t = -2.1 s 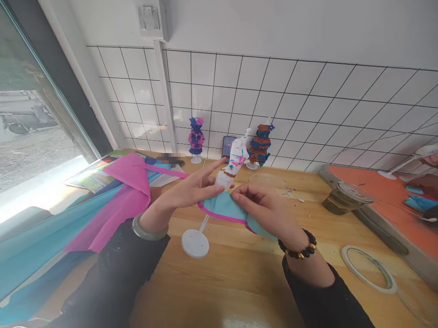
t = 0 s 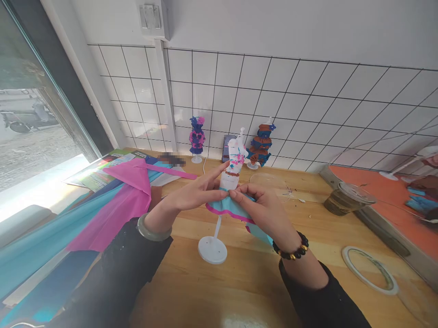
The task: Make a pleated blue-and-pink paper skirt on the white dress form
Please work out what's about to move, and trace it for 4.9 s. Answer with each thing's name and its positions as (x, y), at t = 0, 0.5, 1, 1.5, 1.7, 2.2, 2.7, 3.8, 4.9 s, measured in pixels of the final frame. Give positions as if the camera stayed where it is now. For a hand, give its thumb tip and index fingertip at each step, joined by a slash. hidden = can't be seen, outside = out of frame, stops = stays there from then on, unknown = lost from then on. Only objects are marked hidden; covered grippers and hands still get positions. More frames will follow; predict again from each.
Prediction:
blue paper strip with pink trim: (234, 210) (234, 207) (236, 207) (236, 208) (236, 207) (234, 208) (237, 199) (233, 206) (234, 203)
right hand: (231, 192)/(232, 201) (234, 193)/(229, 196) (235, 195)/(232, 194) (233, 194)/(233, 197) (236, 193)/(234, 197) (231, 199)/(233, 206) (226, 204)/(235, 210) (231, 197)/(229, 200) (234, 192)/(229, 197)

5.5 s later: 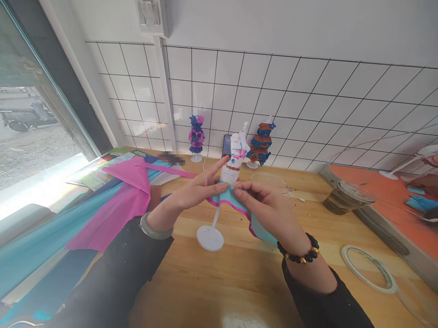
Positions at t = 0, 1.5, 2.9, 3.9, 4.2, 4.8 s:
white dress form on stand: (230, 175) hidden (234, 193) (247, 207) (236, 213) (226, 213)
blue paper strip with pink trim: (235, 202) (228, 193) (246, 223) (245, 231) (242, 240) (231, 240)
right hand: (235, 191)/(229, 193) (234, 192)/(236, 187) (253, 200)/(253, 188) (253, 209)/(248, 201) (244, 215)/(241, 206) (236, 214)/(232, 204)

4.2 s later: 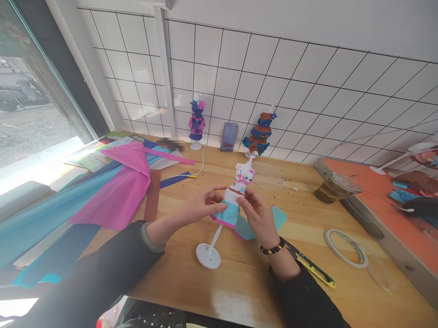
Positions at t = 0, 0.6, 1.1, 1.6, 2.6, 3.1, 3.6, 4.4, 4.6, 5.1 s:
white dress form on stand: (233, 196) (223, 196) (215, 191) (213, 186) (209, 181) stops
blue paper strip with pink trim: (236, 220) (226, 220) (228, 210) (224, 207) (213, 200) stops
left hand: (228, 205)/(229, 187) (218, 203)/(225, 196) (213, 195)/(221, 192) (210, 191)/(218, 185) (208, 191)/(214, 176) (208, 193)/(212, 177) (207, 190)/(212, 176) (205, 187)/(213, 177) (206, 188)/(214, 178) (208, 191)/(215, 178)
right hand: (239, 197)/(238, 190) (232, 197)/(229, 188) (227, 203)/(229, 209) (225, 199)/(224, 203) (211, 194)/(214, 196) (212, 193)/(215, 199) (212, 190)/(215, 200) (212, 190)/(214, 199) (211, 192)/(215, 199) (213, 194)/(211, 198)

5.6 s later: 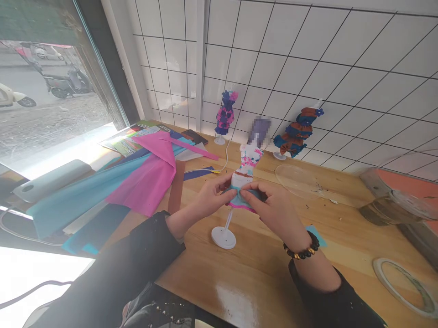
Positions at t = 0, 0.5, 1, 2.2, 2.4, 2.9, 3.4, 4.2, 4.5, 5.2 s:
white dress form on stand: (242, 180) (241, 180) (240, 180) (234, 179) (232, 175) (227, 170) (232, 175) (236, 179) stops
blue paper strip with pink trim: (242, 201) (239, 198) (237, 199) (234, 191) (234, 189) (235, 189) (236, 198) stops
left hand: (239, 192)/(245, 179) (240, 190)/(246, 180) (239, 189)/(243, 181) (233, 183)/(237, 178) (231, 181)/(235, 176) (225, 177)/(229, 165) (228, 183)/(219, 155) (230, 186)/(224, 160) stops
right hand: (244, 192)/(241, 195) (244, 192)/(243, 196) (241, 193)/(240, 196) (233, 201)/(229, 204) (230, 202)/(227, 204) (246, 188)/(243, 184) (237, 190)/(240, 194) (233, 191)/(239, 201) (236, 189)/(241, 201) (236, 191)/(241, 205)

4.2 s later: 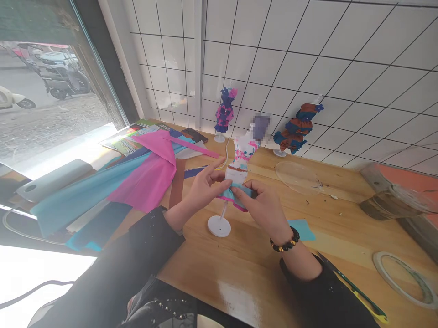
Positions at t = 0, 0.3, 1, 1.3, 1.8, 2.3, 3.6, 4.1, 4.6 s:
right hand: (233, 187)/(239, 197) (236, 185)/(241, 198) (236, 187)/(241, 201) (238, 188)/(235, 195) (238, 190)/(234, 191) (238, 191)/(233, 196) (238, 189)/(239, 192) (239, 188)/(240, 192) (237, 188)/(243, 189)

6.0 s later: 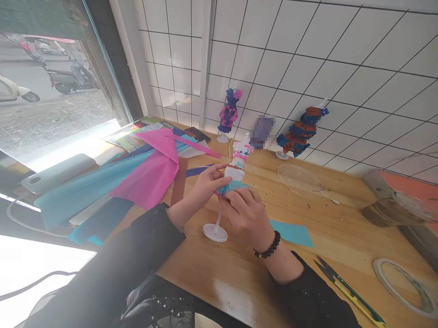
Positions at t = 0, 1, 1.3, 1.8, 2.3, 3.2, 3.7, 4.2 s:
blue paper strip with pink trim: (236, 188) (241, 196) (240, 196) (241, 202) stops
left hand: (231, 179)/(229, 166) (233, 182)/(231, 166) (234, 182)/(232, 165) (234, 183)/(232, 166) (238, 187)/(235, 165) stops
right hand: (226, 203)/(219, 203) (239, 194)/(244, 196) (238, 198)/(246, 204) (241, 188)/(240, 197) (243, 187)/(243, 197) (243, 190)/(235, 193) (244, 188)/(242, 193) (242, 189)/(242, 192)

